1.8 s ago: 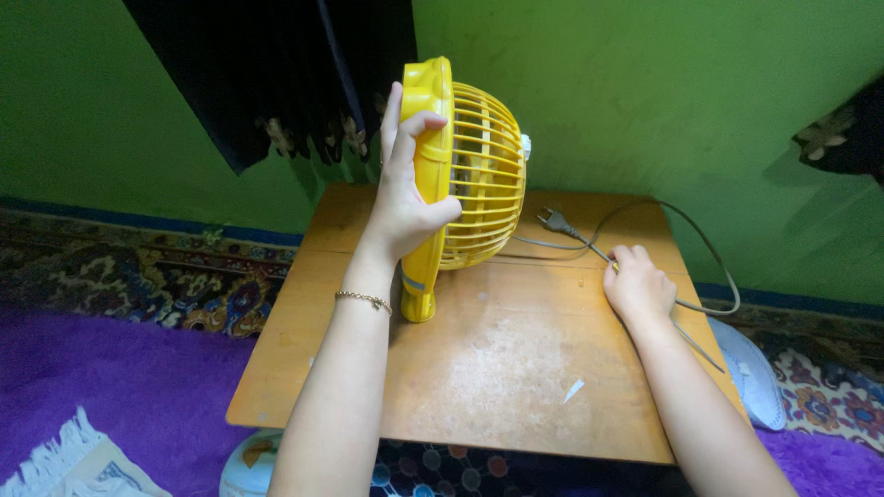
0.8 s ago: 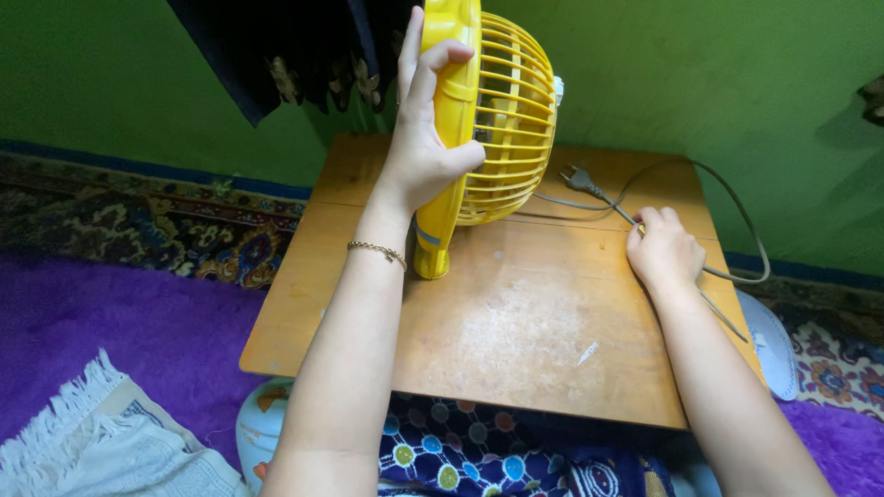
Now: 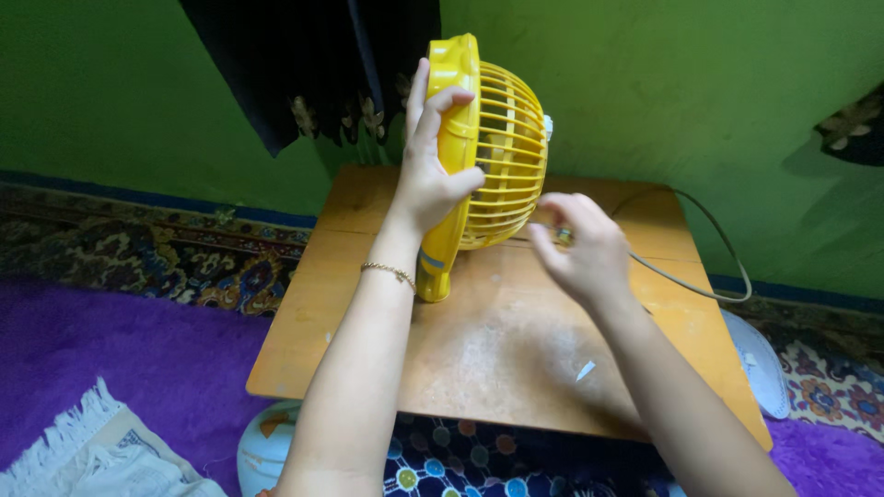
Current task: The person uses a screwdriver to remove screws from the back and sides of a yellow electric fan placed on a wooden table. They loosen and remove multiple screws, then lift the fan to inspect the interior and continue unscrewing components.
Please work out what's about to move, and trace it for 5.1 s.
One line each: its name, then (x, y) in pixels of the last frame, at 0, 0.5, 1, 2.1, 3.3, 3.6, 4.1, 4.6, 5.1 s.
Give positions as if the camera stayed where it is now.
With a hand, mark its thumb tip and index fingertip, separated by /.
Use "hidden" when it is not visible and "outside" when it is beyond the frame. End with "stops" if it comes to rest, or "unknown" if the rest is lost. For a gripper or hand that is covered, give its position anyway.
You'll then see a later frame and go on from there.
yellow electric fan: (483, 160) (486, 154) (500, 177) (475, 144) (514, 259) (526, 256) (541, 262) (523, 244) (531, 243)
screwdriver with yellow and black handle: (569, 240) (568, 250) (525, 239) (706, 251) hidden hidden (633, 190) (734, 266) (656, 280)
left hand: (475, 168)/(470, 99) (475, 122)/(451, 69) (478, 150)/(479, 73) (391, 86)/(388, 81) (434, 288)/(443, 285) (475, 302)/(462, 310) (575, 362)/(589, 378) (524, 336)/(528, 309) (571, 323)/(593, 262)
right hand: (536, 226)/(545, 206) (455, 215)/(510, 187) (501, 243)/(500, 209) (795, 202)/(772, 213) (587, 222)/(595, 214) (593, 200)/(588, 192) (601, 187)/(600, 176) (802, 253)/(762, 251) (714, 269)/(693, 263)

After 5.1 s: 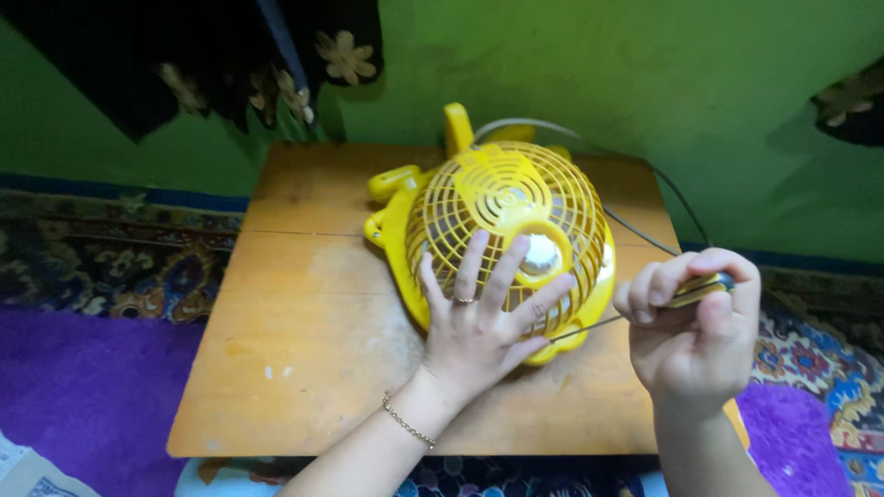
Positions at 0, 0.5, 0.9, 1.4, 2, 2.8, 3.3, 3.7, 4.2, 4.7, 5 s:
yellow electric fan: (497, 248) (493, 239) (492, 230) (491, 229) (490, 228) (491, 226) (499, 230) stops
screwdriver with yellow and black handle: (652, 305) (636, 308) (639, 295) (653, 291) (626, 302) (602, 293) (629, 292) (648, 283) (652, 264) (652, 265) (646, 274)
left hand: (546, 338)/(574, 278) (536, 326)/(571, 279) (559, 303)/(579, 256) (559, 303)/(581, 252) (557, 302)/(580, 252) (551, 304)/(579, 250) (592, 237)/(618, 225) (633, 260)/(681, 244) (665, 295)/(649, 270) (657, 289)/(653, 278) (653, 307)/(649, 271)
right hand: (726, 300)/(696, 284) (697, 308)/(672, 282) (709, 302)/(674, 283) (734, 289)/(697, 278) (731, 313)/(692, 306) (670, 285)/(634, 284) (667, 292)/(633, 282) (688, 271)/(681, 250) (676, 263)/(676, 240) (705, 278)/(701, 256) (672, 269)/(709, 261)

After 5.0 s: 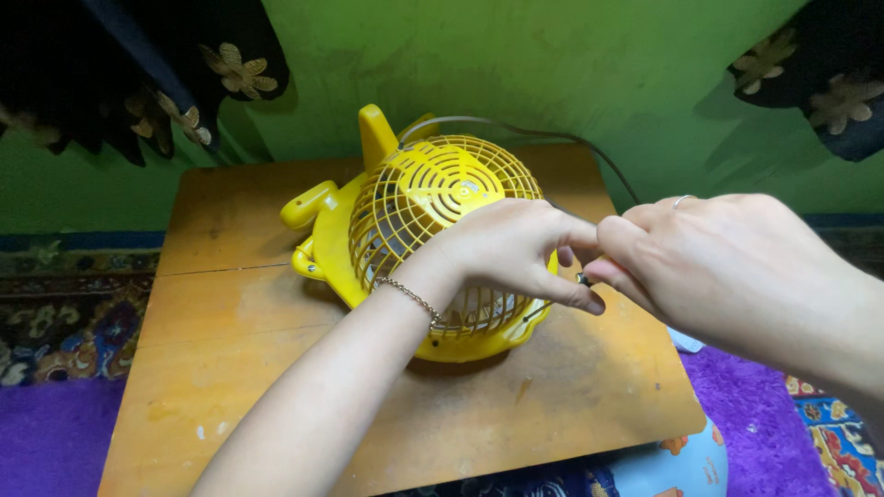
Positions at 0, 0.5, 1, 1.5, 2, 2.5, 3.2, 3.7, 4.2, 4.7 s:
screwdriver with yellow and black handle: (581, 279) (584, 267) (584, 273) (591, 267) (589, 273) (576, 294) (569, 294) (582, 278) (584, 276) (591, 279)
left hand: (592, 312)/(586, 275) (590, 291)/(592, 272) (597, 301)/(589, 275) (600, 291)/(607, 273) (596, 295)/(576, 279) (583, 322)/(583, 294) (572, 313)/(567, 288) (592, 305)/(595, 266) (584, 297)/(601, 250) (578, 294)/(580, 269)
right hand: (604, 273)/(639, 260) (647, 277)/(608, 235) (649, 278)/(613, 240) (617, 264)/(646, 253) (627, 216)/(624, 197) (648, 269)/(635, 265) (608, 249)/(609, 213) (587, 224)/(612, 217) (616, 238)/(619, 226) (639, 267)/(618, 245)

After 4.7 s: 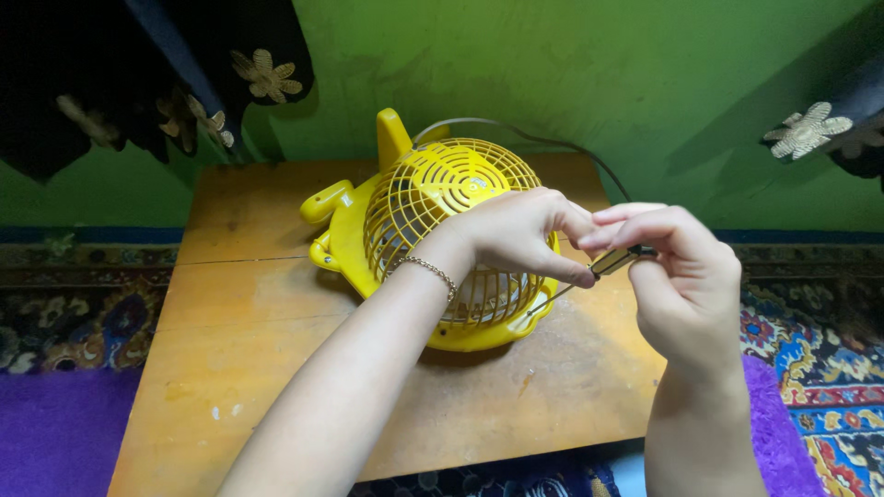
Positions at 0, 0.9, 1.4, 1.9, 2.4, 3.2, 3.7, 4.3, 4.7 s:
screwdriver with yellow and black handle: (593, 272) (604, 273) (598, 281) (594, 280) (597, 279) (590, 264) (663, 307) (560, 304) (559, 301)
left hand: (580, 287)/(582, 265) (587, 283)/(587, 257) (579, 291)/(587, 268) (585, 291)/(596, 261) (585, 290)/(599, 262) (581, 287)/(578, 252) (572, 263)/(590, 241) (567, 252)/(572, 237) (542, 263)/(554, 264)
right hand: (638, 260)/(618, 238) (598, 234)/(624, 216) (606, 269)/(608, 232) (606, 265)/(592, 229) (608, 257)/(599, 225) (587, 256)/(593, 225) (695, 226)/(694, 217) (554, 265)/(547, 246) (565, 250)/(556, 242)

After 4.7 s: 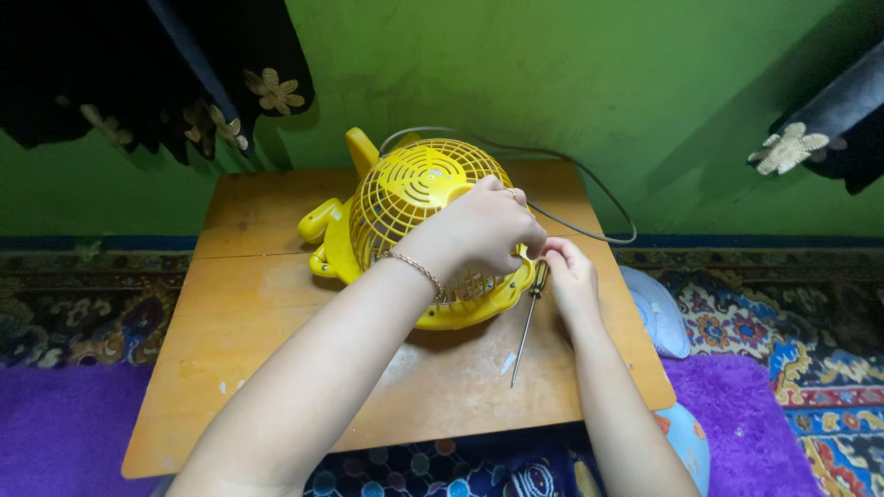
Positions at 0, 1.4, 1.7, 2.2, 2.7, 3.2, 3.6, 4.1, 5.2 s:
screwdriver with yellow and black handle: (535, 295) (535, 295) (535, 295) (535, 295) (535, 295) (535, 295) (535, 295) hidden (521, 344)
small metal screw: (510, 284) hidden hidden hidden hidden (574, 271) (565, 277) stops
left hand: (513, 261)/(525, 262) (521, 281)/(519, 276) (532, 248)/(533, 244) (549, 271)/(532, 265) (501, 314)/(523, 290) (447, 325)/(473, 310) (415, 308)/(431, 291) (410, 302)/(358, 252) (439, 348)/(379, 281)
right hand: (546, 250)/(538, 243) (545, 253)/(540, 236) (558, 245)/(549, 232) (560, 271)/(550, 267) (591, 269)/(595, 265) (580, 276)/(581, 271) (588, 270)/(589, 265) (531, 282)/(537, 259) (552, 313)/(515, 321)

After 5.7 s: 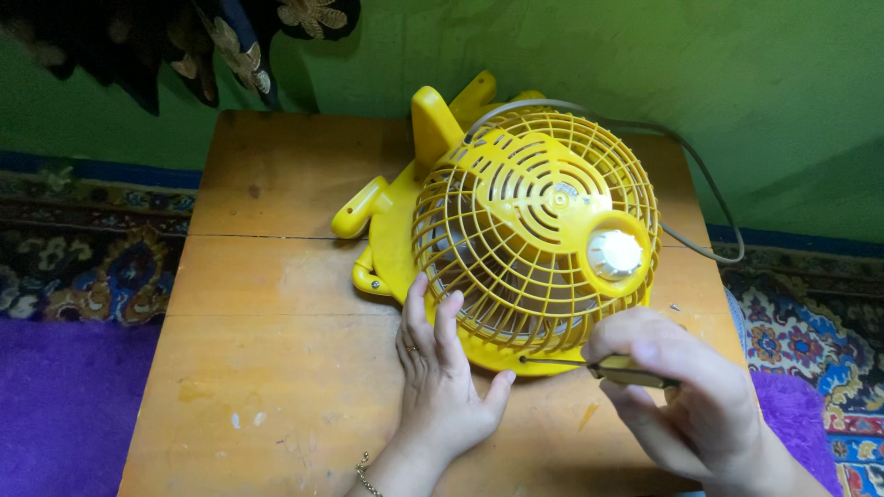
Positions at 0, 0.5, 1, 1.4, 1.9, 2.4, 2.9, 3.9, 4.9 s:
screwdriver with yellow and black handle: (594, 367) (573, 380) (568, 358) (575, 362) (583, 366) (594, 369) (569, 367) (592, 356) (618, 352)
left hand: (508, 374)/(451, 293) (505, 373)/(448, 296) (506, 369)/(457, 298) (578, 388)/(596, 361) (602, 391)/(597, 361) (572, 338)/(639, 297) (552, 375)/(564, 369) (572, 384)/(599, 352) (573, 375)/(597, 350)
right hand: (607, 385)/(638, 348) (602, 413)/(598, 383) (605, 378)/(588, 352) (581, 402)/(568, 374) (579, 384)/(610, 342) (620, 393)/(628, 341) (576, 383)/(595, 341) (585, 358)/(629, 331) (588, 344)/(613, 330)

